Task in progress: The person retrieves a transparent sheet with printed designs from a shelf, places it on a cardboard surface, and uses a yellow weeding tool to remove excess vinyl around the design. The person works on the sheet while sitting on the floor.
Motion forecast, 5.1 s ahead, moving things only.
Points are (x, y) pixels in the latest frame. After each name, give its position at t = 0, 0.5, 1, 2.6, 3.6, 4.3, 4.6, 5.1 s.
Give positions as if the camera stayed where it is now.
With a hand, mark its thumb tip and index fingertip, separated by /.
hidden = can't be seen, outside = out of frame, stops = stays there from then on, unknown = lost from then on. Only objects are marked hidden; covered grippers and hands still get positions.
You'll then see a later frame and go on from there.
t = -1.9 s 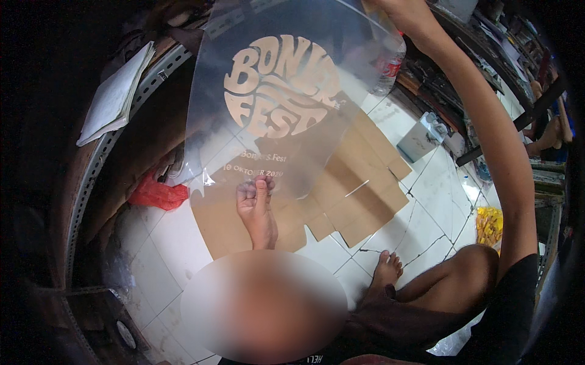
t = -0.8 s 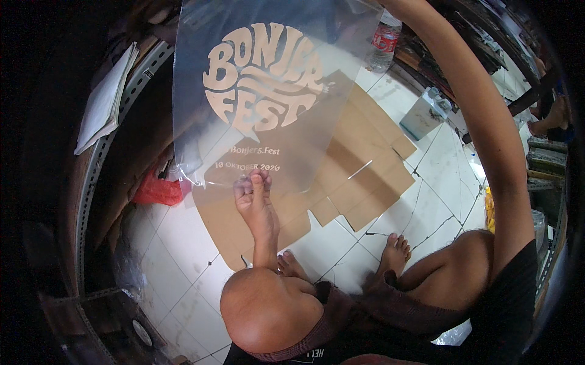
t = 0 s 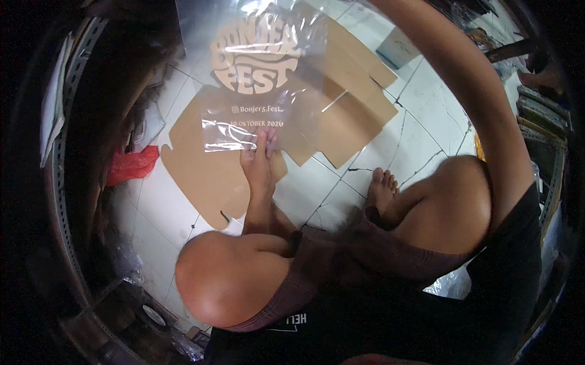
clear plastic bag with printed logo: (255, 58) (277, 100) (282, 99) stops
small yellow cloth: hidden hidden (317, 99) (423, 17) hidden hidden (466, 22) (457, 15)
pale blue plastic jerry can: (399, 47) (399, 47) (399, 47) (399, 47) (433, 34) (432, 37) (434, 39) (430, 48)
left hand: (261, 132)/(259, 127) (274, 154)/(281, 152) (288, 164)/(288, 155) (344, 192)/(352, 188) (383, 179)/(389, 177) (382, 174)/(390, 180) (376, 184)/(381, 186) (303, 198)/(310, 192)
right hand: outside (277, 38)/(278, 26) (313, 95)/(305, 91) (424, 31)/(431, 19) (448, 56)/(437, 50) (449, 50)/(440, 46) (449, 32)/(469, 25) (456, 19)/(460, 16)

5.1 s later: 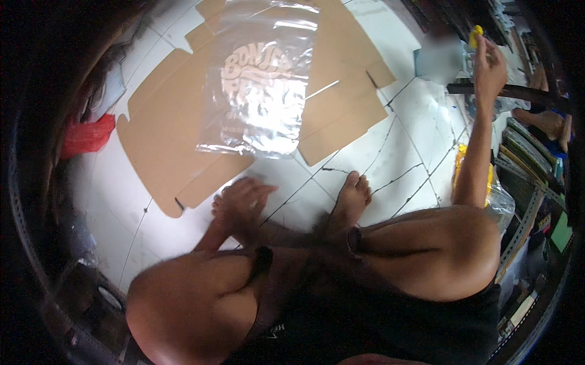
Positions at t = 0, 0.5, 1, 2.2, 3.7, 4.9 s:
small yellow cloth: (475, 36) (322, 101) (315, 113) (279, 55) (318, 96) hidden
left hand: (264, 197)/(272, 192) (315, 101)/(326, 73) (311, 107)/(305, 98) (254, 40)/(262, 24) (257, 47)/(262, 29) (290, 118)/(292, 62)
right hand: (474, 40)/(478, 38) (334, 89)/(317, 96) (318, 101)/(313, 93) (284, 60)/(279, 56) (317, 100)/(315, 93) (309, 108)/(302, 99)

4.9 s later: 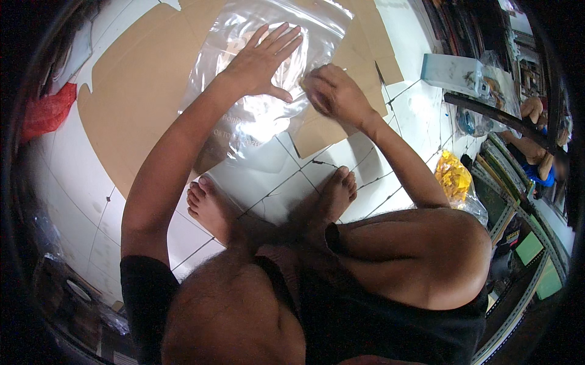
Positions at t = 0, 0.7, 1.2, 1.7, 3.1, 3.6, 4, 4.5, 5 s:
clear plastic bag with printed logo: (263, 71) (263, 71) (263, 71) (263, 71) (296, 33) outside (161, 56) (127, 93) (127, 93)
small yellow cloth: hidden (317, 45) (302, 56) (328, 40) (356, 85) (337, 82) (370, 87) outside hidden
right hand: (312, 93)/(307, 81) (324, 62)/(319, 50) (313, 64)/(306, 54) (329, 46)/(326, 39) (338, 70)/(334, 68) (329, 31)/(317, 25) (372, 58)/(349, 37) unknown

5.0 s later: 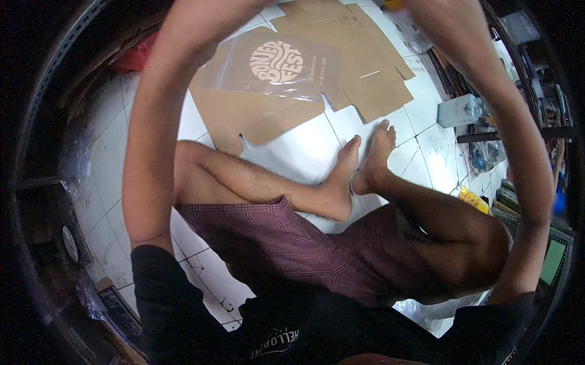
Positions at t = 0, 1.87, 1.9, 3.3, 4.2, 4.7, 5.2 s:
small yellow cloth: (393, 5) (297, 27) (297, 26) (296, 24) (296, 21) (298, 23) (299, 61)
left hand: outside (276, 27)/(278, 18) (276, 27)/(279, 17) (280, 21)/(282, 21) (277, 22)/(278, 20) (284, 38)/(283, 43) (282, 76)/(281, 46)
right hand: outside (289, 33)/(290, 20) (288, 33)/(289, 20) (288, 24)/(287, 15) (285, 21)/(284, 16) (292, 16)/(290, 16) (292, 62)/(293, 59)

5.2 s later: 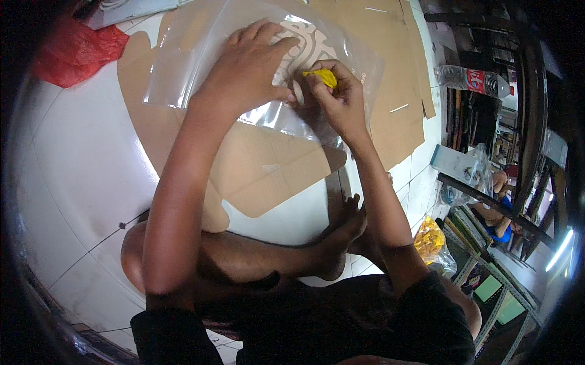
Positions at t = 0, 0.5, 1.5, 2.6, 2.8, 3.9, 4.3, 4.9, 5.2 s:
small yellow cloth: (322, 78) (301, 75) (295, 79) (312, 84) (295, 83) (294, 85) (358, 82) (370, 48) (353, 70)
left hand: (282, 92)/(294, 37) (267, 102)/(298, 35) (268, 113)/(291, 25) (269, 113)/(291, 25) unknown
right hand: (310, 76)/(310, 70) (293, 84)/(293, 74) (282, 90)/(286, 76) (298, 90)/(303, 79) (283, 91)/(289, 77) (283, 92)/(289, 78) (356, 66)/(354, 66) (355, 60)/(362, 42) (456, 109)/(473, 75)

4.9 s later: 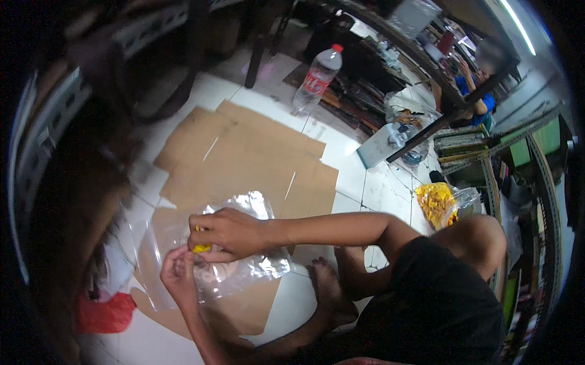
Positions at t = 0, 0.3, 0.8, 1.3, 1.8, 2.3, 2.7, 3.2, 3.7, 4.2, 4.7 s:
small yellow cloth: (200, 243) (209, 258) (251, 311) (258, 215) (325, 141) (388, 164) (380, 168) (382, 155) (366, 162) (360, 158) (333, 186)
thin metal-tipped tool with pink end: hidden hidden hidden (408, 36) (384, 166) (394, 159) (402, 153) (395, 156) (388, 158) (395, 166) (399, 171)
left hand: (185, 255)/(181, 249) (201, 266)/(192, 257) (248, 314)/(227, 302) (267, 232)/(240, 220) (326, 139)/(294, 119) (405, 186)/(394, 153) (377, 169)/(353, 145) (388, 169)/(365, 158) (361, 180)/(319, 141) (369, 188)/(328, 150) (324, 214)/(292, 165)
right hand: (202, 259)/(194, 248) (246, 240)/(217, 227) outside (432, 6)/outside (404, 169)/(352, 130) (383, 154)/(351, 146) (401, 166)/(380, 143) (383, 155)/(394, 135) (382, 168)/(396, 144) (385, 184)/(405, 165) (376, 192)/(406, 93)

